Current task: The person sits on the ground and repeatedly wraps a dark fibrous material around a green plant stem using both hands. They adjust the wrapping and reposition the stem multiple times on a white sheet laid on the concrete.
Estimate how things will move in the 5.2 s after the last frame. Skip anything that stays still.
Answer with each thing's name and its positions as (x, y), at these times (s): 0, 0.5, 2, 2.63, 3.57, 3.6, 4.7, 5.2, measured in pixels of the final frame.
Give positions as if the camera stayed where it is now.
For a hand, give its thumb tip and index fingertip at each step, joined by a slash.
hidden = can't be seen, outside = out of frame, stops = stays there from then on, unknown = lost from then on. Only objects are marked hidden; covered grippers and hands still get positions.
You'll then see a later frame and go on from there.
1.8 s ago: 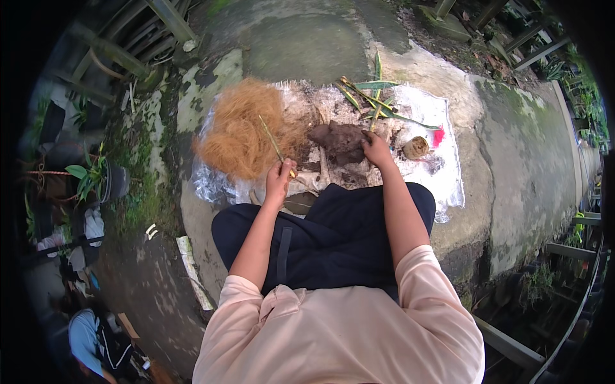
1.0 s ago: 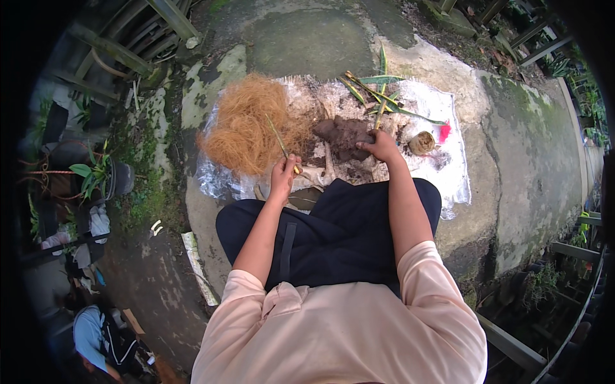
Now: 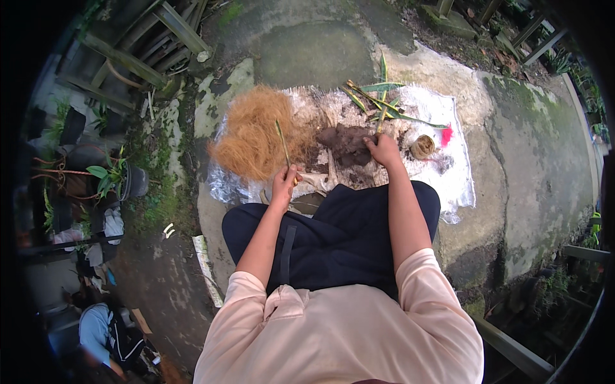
green snake plant cutting: (284, 147) (293, 137) (279, 143) (279, 144) (270, 135) (268, 135) (292, 149) (293, 146)
left hand: (293, 165)/(300, 169) (302, 152)/(311, 156) (289, 158)/(299, 162) (288, 159)/(297, 162) (281, 159)/(287, 153) (282, 161)/(288, 155) (309, 168)/(314, 164) (308, 166)/(312, 160)
right hand: (365, 140)/(374, 142) (365, 138)/(377, 144) (352, 131)/(352, 141) (366, 142)/(372, 138) (360, 137)/(359, 131) (360, 137)/(359, 133) (317, 175)/(321, 164) (314, 169)/(313, 171)

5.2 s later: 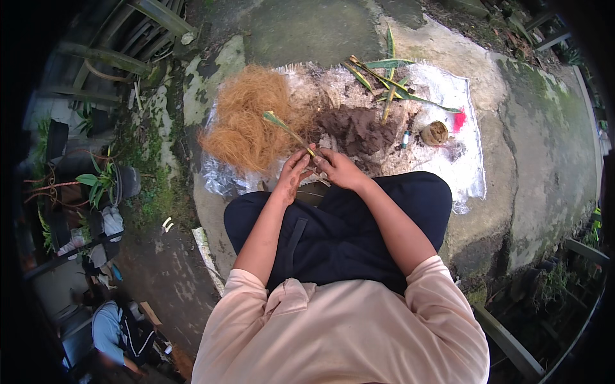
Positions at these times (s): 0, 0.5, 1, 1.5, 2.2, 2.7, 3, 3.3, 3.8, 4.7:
green snake plant cutting: (290, 133) (288, 136) (292, 130) (306, 131) (294, 131) (298, 131) (274, 130) (279, 129) (278, 132) (298, 122)
left hand: (308, 155)/(313, 147) (302, 150)/(317, 153) (304, 154)/(318, 156) (325, 164)/(321, 161) (312, 161)/(311, 158) (304, 159)/(307, 161) (292, 156)/(295, 163) (292, 156)/(297, 160) (288, 159)/(298, 164) (289, 148)/(310, 155)
right hand: (315, 159)/(314, 160) (316, 161)/(316, 158) (315, 166)/(316, 147) (318, 170)/(321, 160) (315, 170)/(318, 155) (370, 130)/(371, 119) (347, 151)/(345, 127) (356, 143)/(358, 126) (372, 123)/(373, 121) (360, 141)/(368, 125)

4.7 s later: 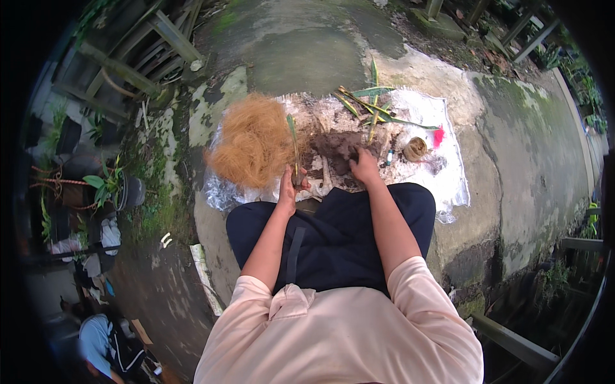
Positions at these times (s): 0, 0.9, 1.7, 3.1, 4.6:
green snake plant cutting: (294, 142) (291, 144) (284, 152) (281, 146) (287, 144)
right hand: (349, 162)/(356, 147) (356, 145)/(358, 145) (342, 159)/(347, 146) (355, 139)/(361, 133) (363, 131)/(364, 129)

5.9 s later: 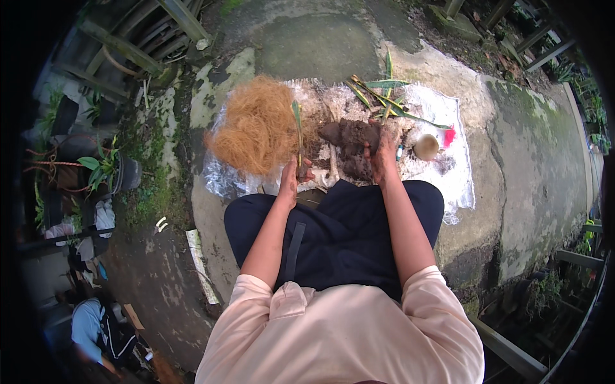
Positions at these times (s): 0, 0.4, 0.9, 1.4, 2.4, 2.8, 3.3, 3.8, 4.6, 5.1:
green snake plant cutting: (299, 130) (304, 132) (289, 128) (269, 122) (293, 124) (297, 125) (300, 131) (307, 135) (324, 130) (327, 138)
small ball of dark soil: (375, 146) (328, 159) (316, 164) (303, 150) (321, 161) (318, 163) (320, 171) (325, 172) (322, 168) (326, 174)
left hand: (293, 154)/(308, 163) (312, 160)/(314, 162) (315, 161)/(307, 158) (290, 142)/(293, 144) (295, 151)/(321, 148) (293, 155)/(317, 145) (316, 167)/(314, 162) (324, 171)/(322, 165) (327, 179)/(318, 160) (326, 182)/(322, 163)
right hand: (378, 128)/(371, 123) (331, 166)/(328, 140) (326, 173)/(321, 152) (369, 144)/(367, 137) (324, 163)/(321, 153) (318, 164)/(318, 155) (323, 168)/(316, 165) (330, 162)/(320, 163) (327, 159)/(318, 166) (328, 164)/(319, 168)

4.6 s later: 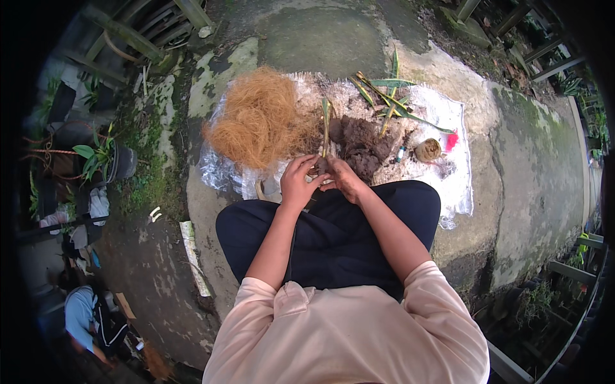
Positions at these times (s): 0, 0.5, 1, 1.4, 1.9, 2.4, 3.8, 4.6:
green snake plant cutting: (326, 128) (328, 136) (338, 121) (321, 129) (322, 133) (315, 138) (310, 135) (300, 137)
small ball of dark soil: (322, 166) (325, 172) (335, 158) (333, 164) (324, 170) (317, 174) (309, 170) (313, 171)
left hand: (326, 177)/(318, 158) (325, 181)/(322, 162) (317, 171)/(310, 150) (306, 167)/(316, 155) (315, 163)/(321, 159) (304, 159)/(321, 163) (295, 155)/(314, 166) (302, 160)/(316, 161)
right hand: (327, 157)/(318, 163) (328, 162)/(318, 165) (329, 155)/(328, 149) (325, 167)/(332, 156) (324, 181)/(329, 162) (320, 184)/(321, 165) (358, 158)/(358, 148) (365, 153)/(362, 149)

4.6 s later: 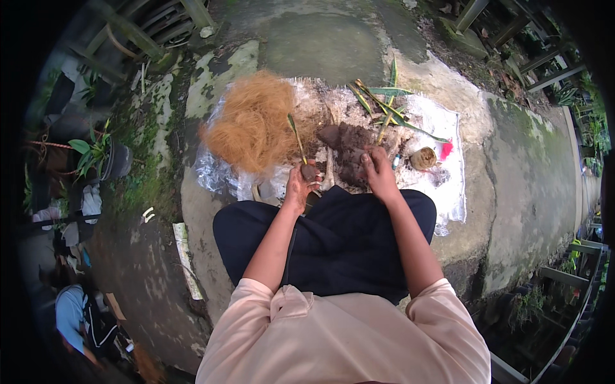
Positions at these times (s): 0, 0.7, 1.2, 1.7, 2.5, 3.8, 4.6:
green snake plant cutting: (298, 139) (302, 144) (313, 150) (323, 137) (320, 128) (302, 129) (274, 134)
small ball of dark soil: (309, 173) (323, 180) (320, 184) (322, 175) (323, 173) (296, 169) (291, 174)
left hand: (299, 162)/(313, 163) (315, 169)/(321, 167) (317, 169)/(322, 171) (322, 162)/(324, 167) (313, 152)/(319, 160) (305, 158)/(306, 165) (284, 158)/(292, 163)
right hand: (362, 157)/(359, 153) (323, 182)/(332, 175) (325, 181)/(324, 172) (332, 177)/(328, 163) (328, 175)/(332, 171) (364, 147)/(367, 138) (359, 147)/(364, 139)

